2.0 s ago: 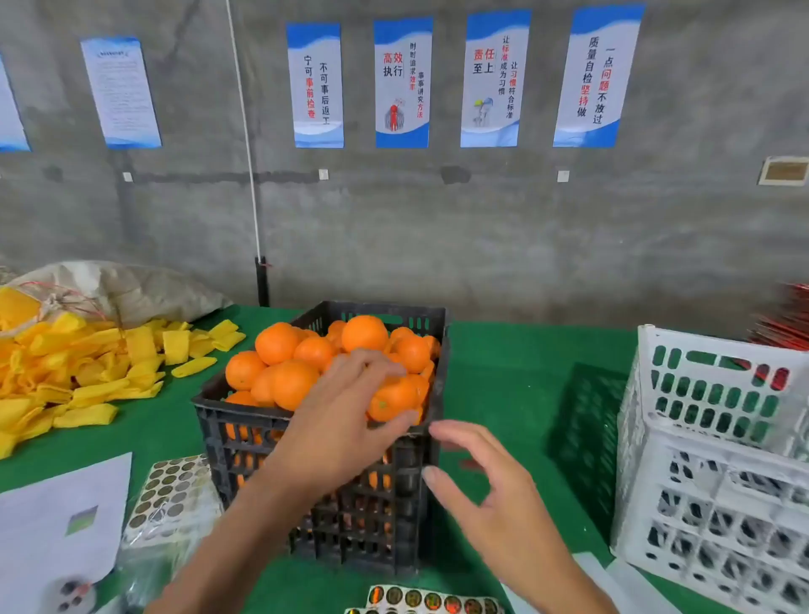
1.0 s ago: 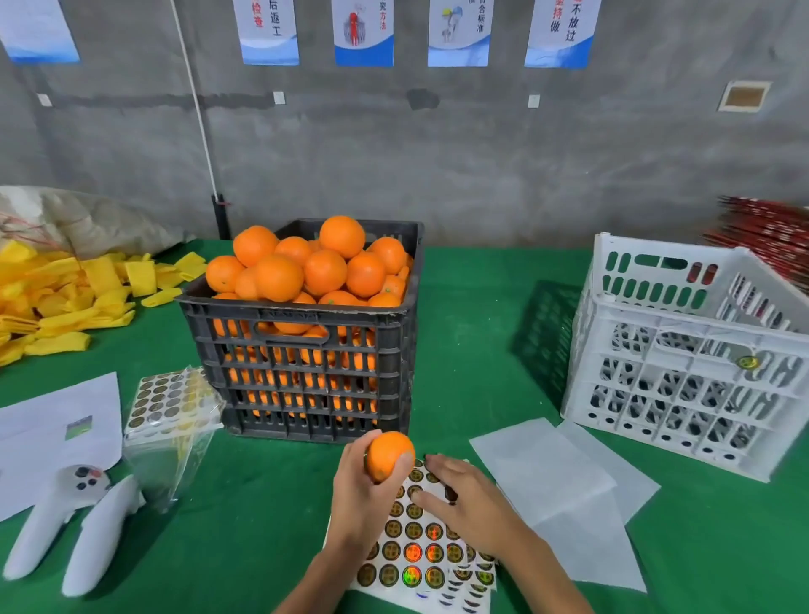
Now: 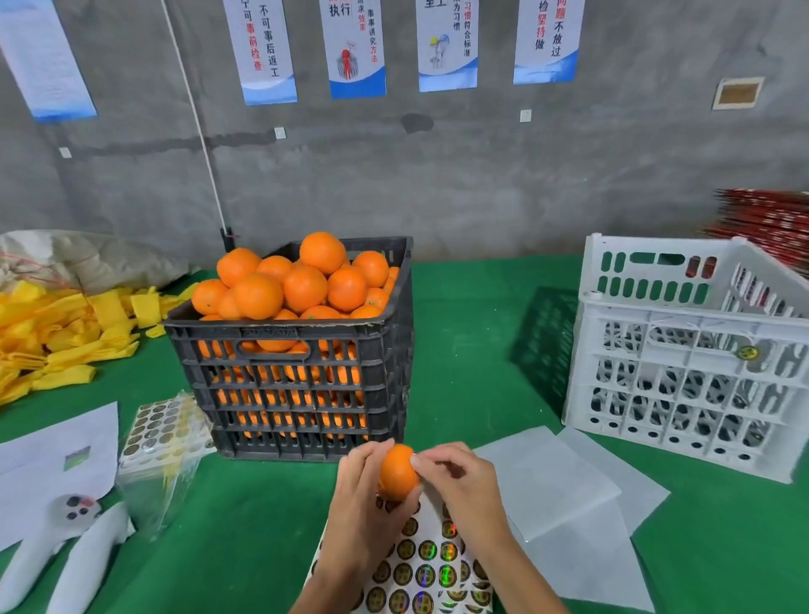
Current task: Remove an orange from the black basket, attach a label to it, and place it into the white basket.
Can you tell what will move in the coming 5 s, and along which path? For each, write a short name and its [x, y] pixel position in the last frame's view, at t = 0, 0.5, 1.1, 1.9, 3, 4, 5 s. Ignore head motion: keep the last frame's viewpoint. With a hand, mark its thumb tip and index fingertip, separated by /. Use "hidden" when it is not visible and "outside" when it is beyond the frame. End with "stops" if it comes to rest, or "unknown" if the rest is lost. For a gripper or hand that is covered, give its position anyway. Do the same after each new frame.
orange: [397, 471] [379, 463] [472, 354] hidden [496, 389] stops
white plastic basket: [689, 352] [689, 352] [689, 352] [678, 350] [548, 344] [556, 339] [556, 339]
left hand: [423, 493]/[399, 446] [406, 503]/[379, 451] [496, 377]/[479, 328] [613, 299]/[597, 306] [476, 308]/[473, 296] [413, 470]/[424, 467] [419, 483]/[432, 467]
right hand: [414, 462]/[416, 464] [374, 484]/[397, 436] [460, 369]/[496, 331] [635, 323]/[664, 314] [502, 329]/[521, 317] [432, 487]/[434, 469] [426, 497]/[424, 475]

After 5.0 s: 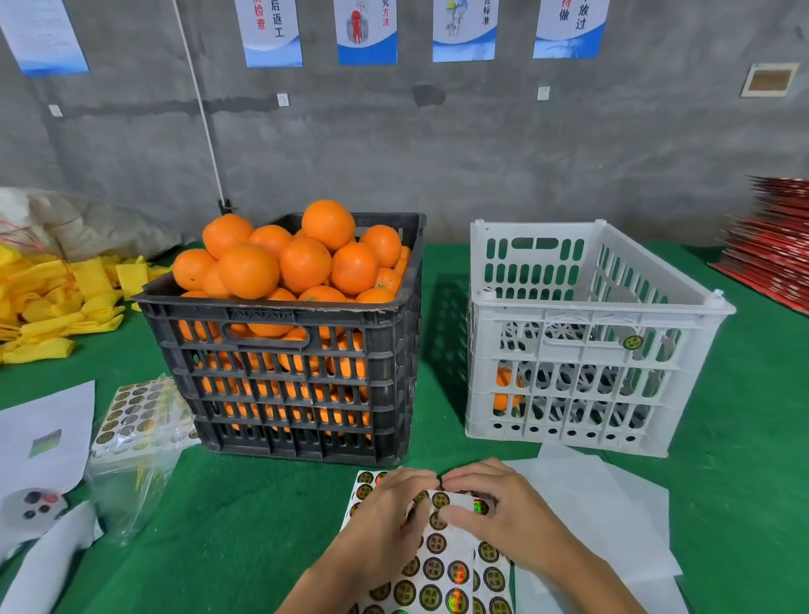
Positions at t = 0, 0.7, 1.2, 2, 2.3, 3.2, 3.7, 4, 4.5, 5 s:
orange: [327, 224] [327, 224] [327, 224] [332, 222] [338, 223] [459, 291] [540, 337] [540, 337] hidden hidden
orange: hidden hidden hidden hidden hidden [372, 273] [379, 472] [382, 482] stops
round holographic label: hidden [439, 481] [404, 300] [330, 223] [337, 224] hidden hidden hidden hidden hidden
left hand: [429, 492]/[443, 473] [414, 474]/[433, 460] [344, 345]/[370, 339] [337, 233]/[306, 194] [341, 246]/[313, 202] [384, 282]/[384, 244] [381, 468]/[388, 438] [388, 472]/[393, 450] stops
right hand: [438, 511]/[435, 483] [440, 479]/[440, 490] [412, 301]/[407, 293] [326, 204]/[352, 200] [328, 229]/[343, 196] [497, 289]/[491, 271] [397, 537]/[400, 483] [399, 560]/[401, 492] [409, 546]/[401, 512] [409, 566]/[403, 510]

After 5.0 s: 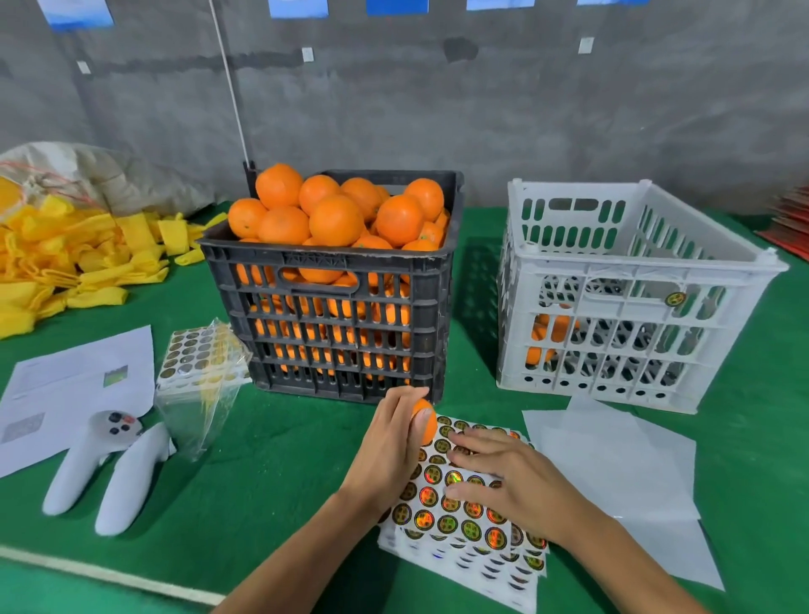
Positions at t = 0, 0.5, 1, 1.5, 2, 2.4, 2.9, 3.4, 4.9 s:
orange: [420, 422] [420, 422] [422, 422] [445, 399] [514, 267] [571, 296] [654, 337] stops
orange: [336, 219] [336, 219] [336, 219] [336, 219] [336, 219] [333, 197] [467, 308] [447, 396] [437, 399]
left hand: [425, 410]/[429, 395] [427, 410]/[431, 394] [426, 406]/[433, 392] [439, 364]/[469, 376] [508, 235]/[545, 243] [376, 219]/[342, 185] [489, 327]/[465, 272] [460, 397]/[445, 366] [448, 394]/[434, 371]
right hand: [449, 490]/[441, 446] [450, 454]/[446, 464] [466, 422]/[456, 432] [469, 401]/[466, 387] [519, 288]/[555, 241] [517, 255]/[516, 237] [466, 343]/[468, 313] [455, 478]/[450, 429] [478, 451]/[469, 449]

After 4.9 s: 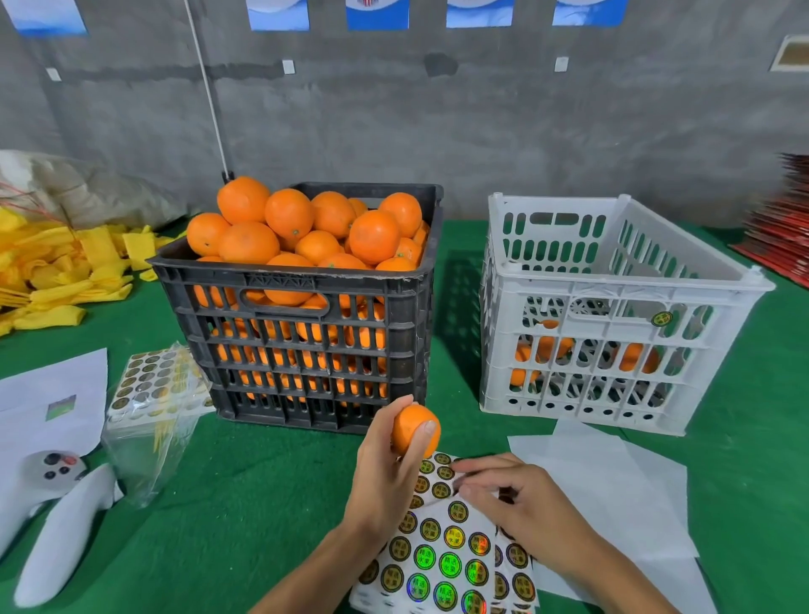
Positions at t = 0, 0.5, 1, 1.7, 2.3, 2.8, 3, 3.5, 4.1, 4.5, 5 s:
orange: [415, 432] [440, 441] [503, 356] [550, 297] hidden hidden hidden hidden hidden hidden hidden
orange: [374, 237] [374, 237] [374, 237] [380, 213] [447, 449] [420, 432] [420, 431] [413, 433] [423, 435] [433, 445] [452, 405]
round holographic label: [458, 481] [468, 430] hidden hidden hidden hidden hidden hidden hidden hidden hidden
round holographic label: hidden hidden hidden hidden hidden hidden hidden [467, 506] [465, 503] [463, 440] hidden
left hand: [427, 425]/[412, 398] [460, 445]/[445, 406] [518, 353]/[496, 309] [409, 230]/[368, 190] [473, 476]/[446, 410] [436, 438]/[419, 410] [436, 440]/[418, 409] [438, 444]/[411, 402] [442, 442]/[423, 412] [453, 459]/[433, 407] [478, 426]/[454, 365]
right hand: [461, 487]/[451, 485] [477, 431]/[469, 430] [492, 391]/[529, 334] [539, 301]/[538, 277] [474, 481]/[448, 473] [442, 512]/[437, 478] [449, 503]/[439, 481] [465, 527]/[451, 480] [466, 510]/[456, 494] [471, 441]/[458, 433] [479, 416]/[475, 384]

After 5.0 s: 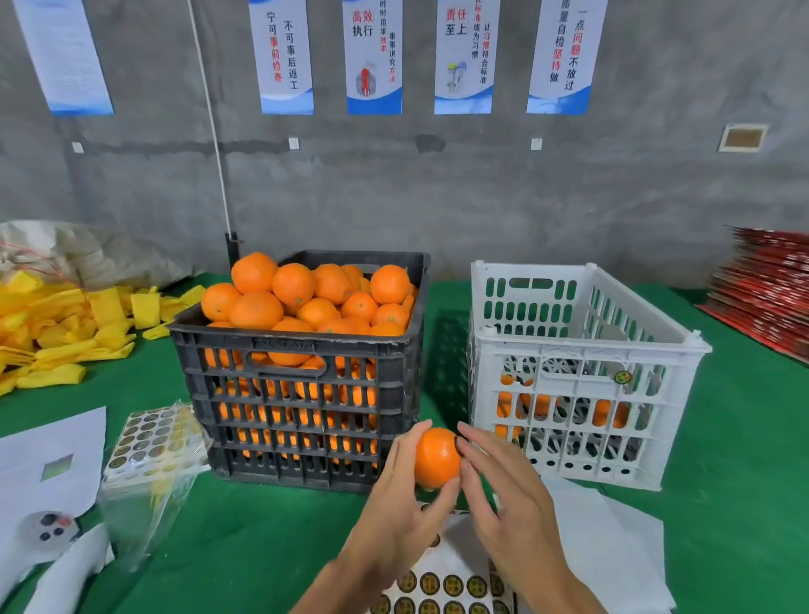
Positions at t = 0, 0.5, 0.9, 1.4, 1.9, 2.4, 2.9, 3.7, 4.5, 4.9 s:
orange: [436, 457] [541, 311] [517, 324] hidden hidden hidden hidden hidden hidden hidden
orange: [293, 284] [293, 284] [293, 274] [429, 425] [394, 498] [394, 497] [399, 497] [524, 291] hidden hidden
orange: [389, 284] [389, 284] [389, 284] [389, 284] [389, 284] [389, 284] [389, 284] [389, 284] [392, 291] [413, 490]
round holographic label: hidden hidden hidden hidden hidden [425, 539] [446, 479] hidden hidden hidden
left hand: [460, 477]/[438, 419] [474, 291]/[479, 254] [298, 284]/[300, 267] [438, 438]/[418, 392] [385, 492]/[393, 478] [384, 490]/[391, 474] [393, 490]/[395, 469] [480, 295]/[479, 265] [413, 316]/[395, 261] [418, 523]/[434, 484]
right hand: [461, 467]/[458, 437] [524, 317]/[536, 290] [470, 365]/[461, 352] [426, 452]/[442, 395] [418, 558]/[416, 511] [421, 547]/[419, 530] [452, 481]/[446, 487] [511, 321]/[542, 275] [453, 450]/[441, 437] [423, 543]/[421, 509]

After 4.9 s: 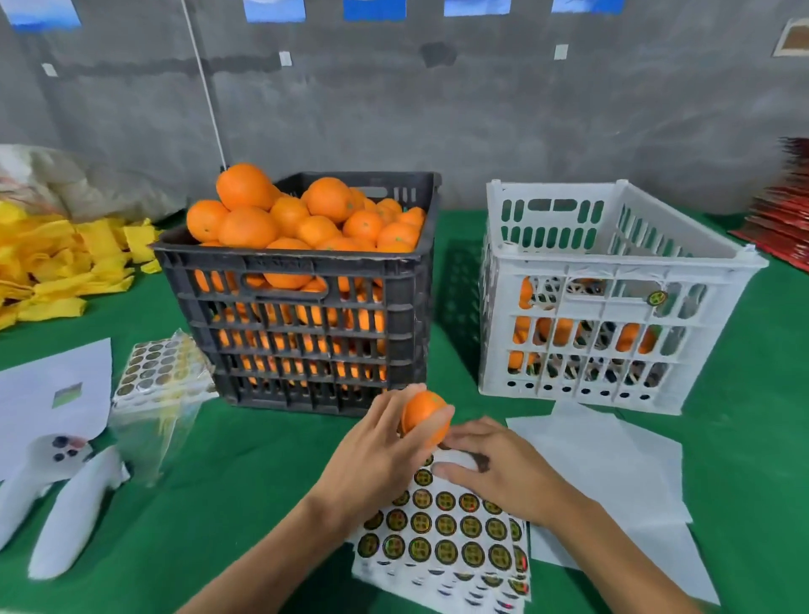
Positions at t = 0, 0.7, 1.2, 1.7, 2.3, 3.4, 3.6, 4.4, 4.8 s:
orange: [425, 417] [410, 421] [413, 420] [419, 397] [592, 204] hidden hidden hidden hidden
orange: [327, 200] [327, 200] [327, 200] [327, 200] [327, 200] [425, 303] [418, 393] [397, 415] [398, 417]
round holographic label: hidden [437, 440] [450, 416] hidden hidden hidden hidden hidden hidden
left hand: [430, 448]/[447, 411] [426, 447]/[426, 398] [428, 447]/[424, 395] [434, 424]/[413, 364] [543, 187]/[543, 126] [451, 330]/[430, 267] [435, 397]/[428, 376] [404, 412]/[401, 404] [404, 414]/[400, 405]
right hand: [435, 467]/[432, 435] [435, 447]/[435, 442] [454, 411]/[454, 427] [419, 421]/[435, 377] [584, 189]/[606, 143] [461, 335]/[445, 315] [441, 417]/[420, 414] [419, 460]/[419, 437] [423, 458]/[420, 446]

